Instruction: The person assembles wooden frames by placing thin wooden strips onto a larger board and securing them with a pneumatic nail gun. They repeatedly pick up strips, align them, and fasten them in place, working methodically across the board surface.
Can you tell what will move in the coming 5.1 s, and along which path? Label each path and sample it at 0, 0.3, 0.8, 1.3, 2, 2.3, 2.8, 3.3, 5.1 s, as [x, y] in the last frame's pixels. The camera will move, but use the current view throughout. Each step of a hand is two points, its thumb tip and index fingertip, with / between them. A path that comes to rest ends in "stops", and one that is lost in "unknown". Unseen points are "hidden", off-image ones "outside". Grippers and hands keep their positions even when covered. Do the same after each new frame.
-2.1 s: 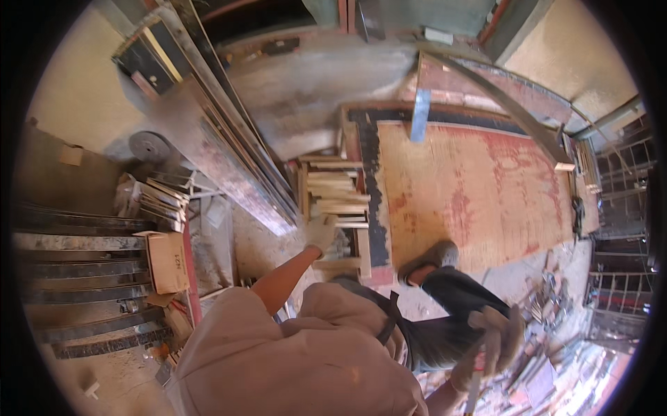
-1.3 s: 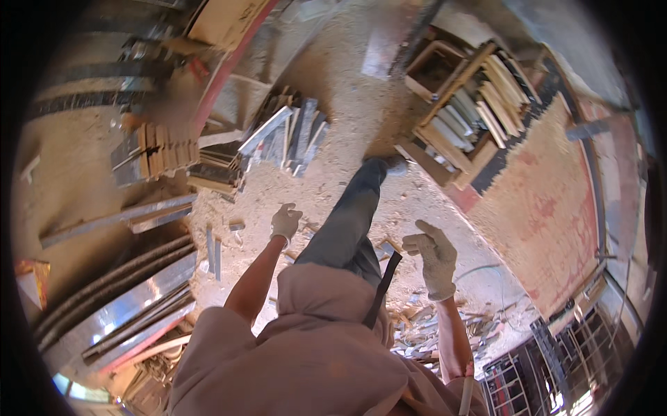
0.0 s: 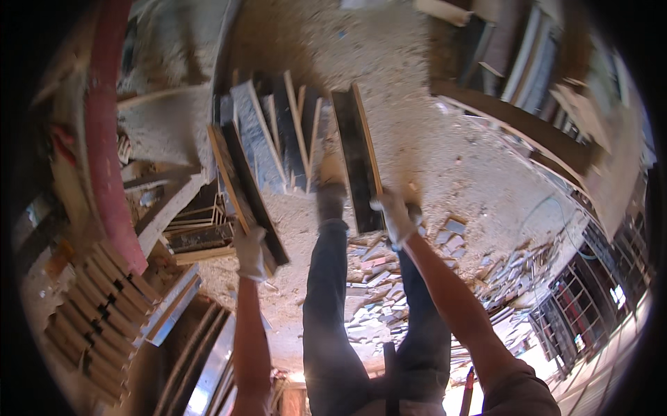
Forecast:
L-shaped plywood corner piece: [357, 156] [517, 311] [599, 340] [614, 341] [616, 323] [623, 303] [634, 270] [631, 257] [627, 253]
L-shaped plywood corner piece: [246, 196] [442, 229] [633, 140] [627, 135] stops
left hand: [257, 226]/[247, 213] [421, 277]/[417, 261] [644, 240]/[647, 192] [608, 325]/[608, 322] [632, 279]/[637, 268] unknown
right hand: [371, 198]/[368, 195] [446, 314]/[442, 302] [552, 348]/[548, 340] [583, 331]/[583, 325] [606, 314]/[609, 309] [614, 296]/[617, 292] [628, 266]/[634, 256] [626, 258]/[634, 247] [625, 261]/[632, 247]

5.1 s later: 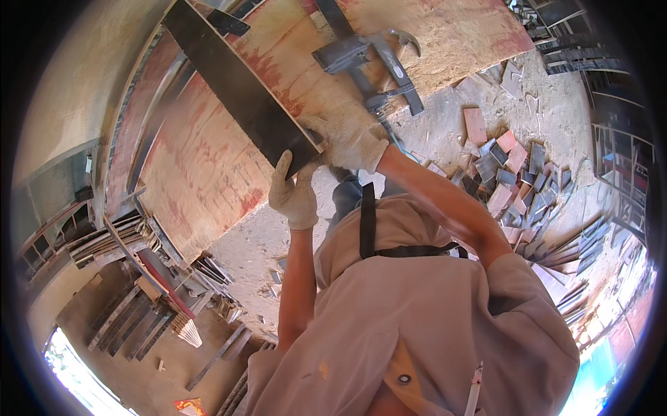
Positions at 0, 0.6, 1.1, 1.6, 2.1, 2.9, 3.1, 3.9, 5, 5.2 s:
pneumatic nail gun: [367, 69] [367, 69] [367, 69] [367, 69] [370, 65] [439, 154] [414, 162] [419, 165] [398, 170] [417, 156]
long black plywood board: [238, 85] [238, 82] [238, 81] [236, 82] [246, 95] [248, 105] [248, 106] [245, 111] [237, 114] [239, 111]
left hand: [307, 164]/[287, 152] [304, 170]/[287, 158] [307, 172]/[291, 159] [307, 176]/[287, 164] [314, 172]/[298, 161] [329, 155]/[314, 141] [330, 154]/[314, 138] [335, 154]/[318, 137] [331, 155]/[315, 137] [329, 157]/[320, 136]
right hand: [313, 167]/[300, 117] [309, 169]/[298, 124] [309, 169]/[298, 125] [349, 115]/[357, 80] [361, 80]/[381, 59] [423, 219]/[428, 219] [405, 231]/[416, 233] [416, 230]/[405, 221] [394, 235]/[390, 215] [403, 225]/[406, 217]

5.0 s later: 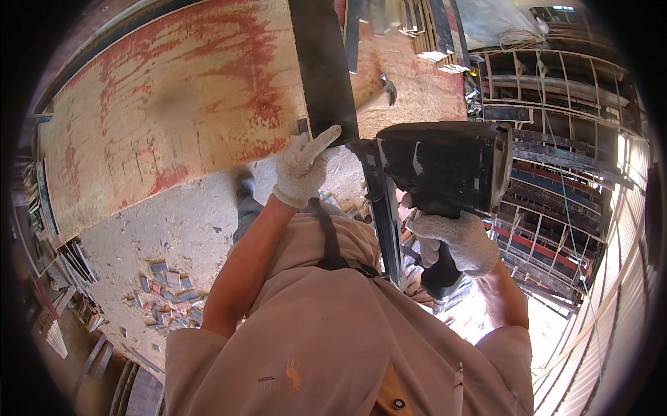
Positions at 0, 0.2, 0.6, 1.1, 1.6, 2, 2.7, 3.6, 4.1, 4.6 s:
pneumatic nail gun: [436, 182] [461, 176] [456, 116] [418, 50] [401, 38] [386, 37] [384, 34] outside outside outside
L-shaped plywood corner piece: [303, 127] [303, 127] [307, 125] [313, 122] [318, 119] [321, 118] [327, 117] hidden hidden hidden
long black plywood board: [323, 64] [327, 64] [328, 45] [337, 62] [331, 76] [325, 85] [325, 86] [331, 44] [314, 15] [315, 8]
left hand: [331, 153]/[338, 130] [326, 154]/[342, 132] [329, 150]/[335, 130] [293, 163]/[311, 132] [283, 146]/[283, 115] [286, 143]/[285, 118] [289, 139]/[288, 118] [288, 151]/[295, 138] outside outside
right hand: [416, 230]/[410, 215] [437, 220]/[434, 216] [460, 160]/[447, 149] [462, 96]/[460, 91] [448, 73]/[452, 78] [450, 72]/[446, 75] [454, 66]/[457, 67] [465, 41]/[474, 43] outside outside

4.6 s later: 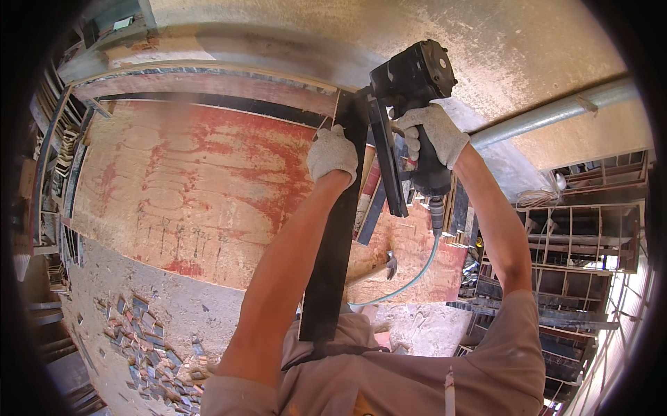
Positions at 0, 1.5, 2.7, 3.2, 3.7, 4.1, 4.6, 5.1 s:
pneumatic nail gun: [409, 109] [422, 131] [234, 272] [159, 204] [145, 210] stops
L-shaped plywood corner piece: hidden hidden [69, 189] [71, 186] [72, 184] [44, 254] [39, 250] [34, 237]
long black plywood board: [336, 224] [338, 219] [319, 213] stops
left hand: [339, 134]/[335, 136] [340, 128]/[324, 133] [138, 333]/[137, 336] [84, 258]/[75, 253] [83, 216]/[83, 214] [61, 272]/[57, 243] [63, 259]/[59, 234] [54, 243]/[51, 214]
right hand: [401, 120]/[406, 128] [419, 164]/[423, 162] [251, 287]/[257, 283] [161, 217]/[173, 195] [122, 251]/[130, 248] [75, 248]/[77, 247] [67, 232]/[71, 238] [49, 231]/[55, 232]

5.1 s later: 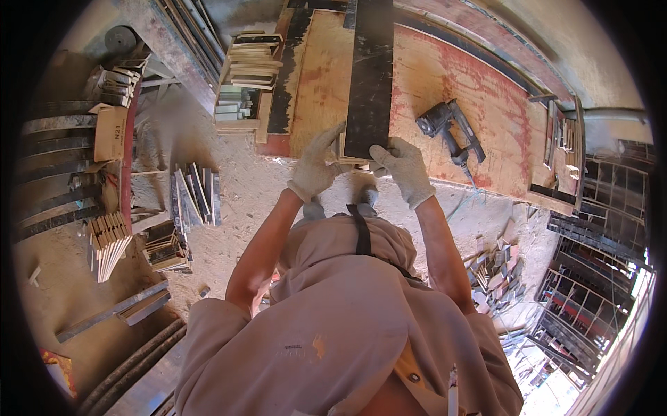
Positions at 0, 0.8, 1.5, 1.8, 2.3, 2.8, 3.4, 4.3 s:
pneumatic nail gun: [450, 129] [450, 129] [450, 129] [450, 129] [450, 129] [434, 137] [451, 213] [431, 212]
L-shaped plywood corner piece: [347, 156] [343, 155] [337, 142] [340, 153] hidden hidden hidden hidden
long black plywood board: [370, 75] [373, 79] [373, 87] [370, 94] [371, 69] [373, 94] stops
left hand: [357, 166]/[340, 123] [363, 166]/[348, 126] [363, 167]/[350, 121] [360, 172]/[354, 131] [353, 176]/[341, 140] [355, 182]/[344, 146] [365, 170]/[361, 136] [363, 171]/[365, 140]
right hand: [372, 146]/[372, 148] [378, 151]/[376, 149] [378, 153]/[377, 154] [373, 153]/[373, 158] [433, 150]/[447, 144] [433, 147]/[438, 140] [436, 250]/[431, 264] [421, 250]/[415, 245]

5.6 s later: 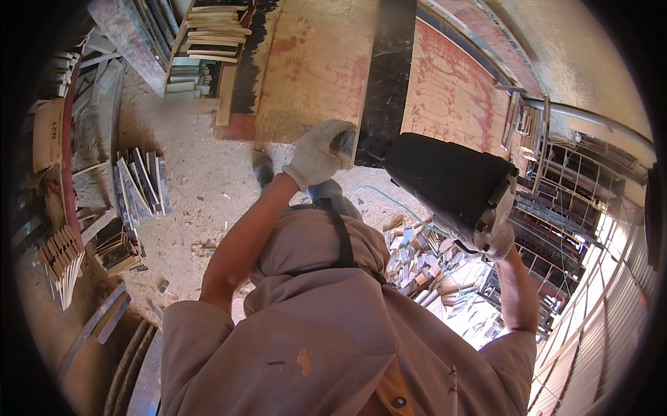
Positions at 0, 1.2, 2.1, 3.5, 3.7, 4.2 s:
pneumatic nail gun: [450, 187] [505, 80] outside [499, 116] [490, 204] [479, 241]
long black plywood board: [388, 78] [364, 45] [366, 38] [335, 55] [320, 45] [333, 27]
left hand: [348, 155]/[349, 127] outside outside outside outside outside
right hand: [456, 226]/[444, 210] [496, 102]/[497, 105] outside [487, 131]/[489, 131] [477, 203]/[478, 209] [470, 240]/[473, 248]

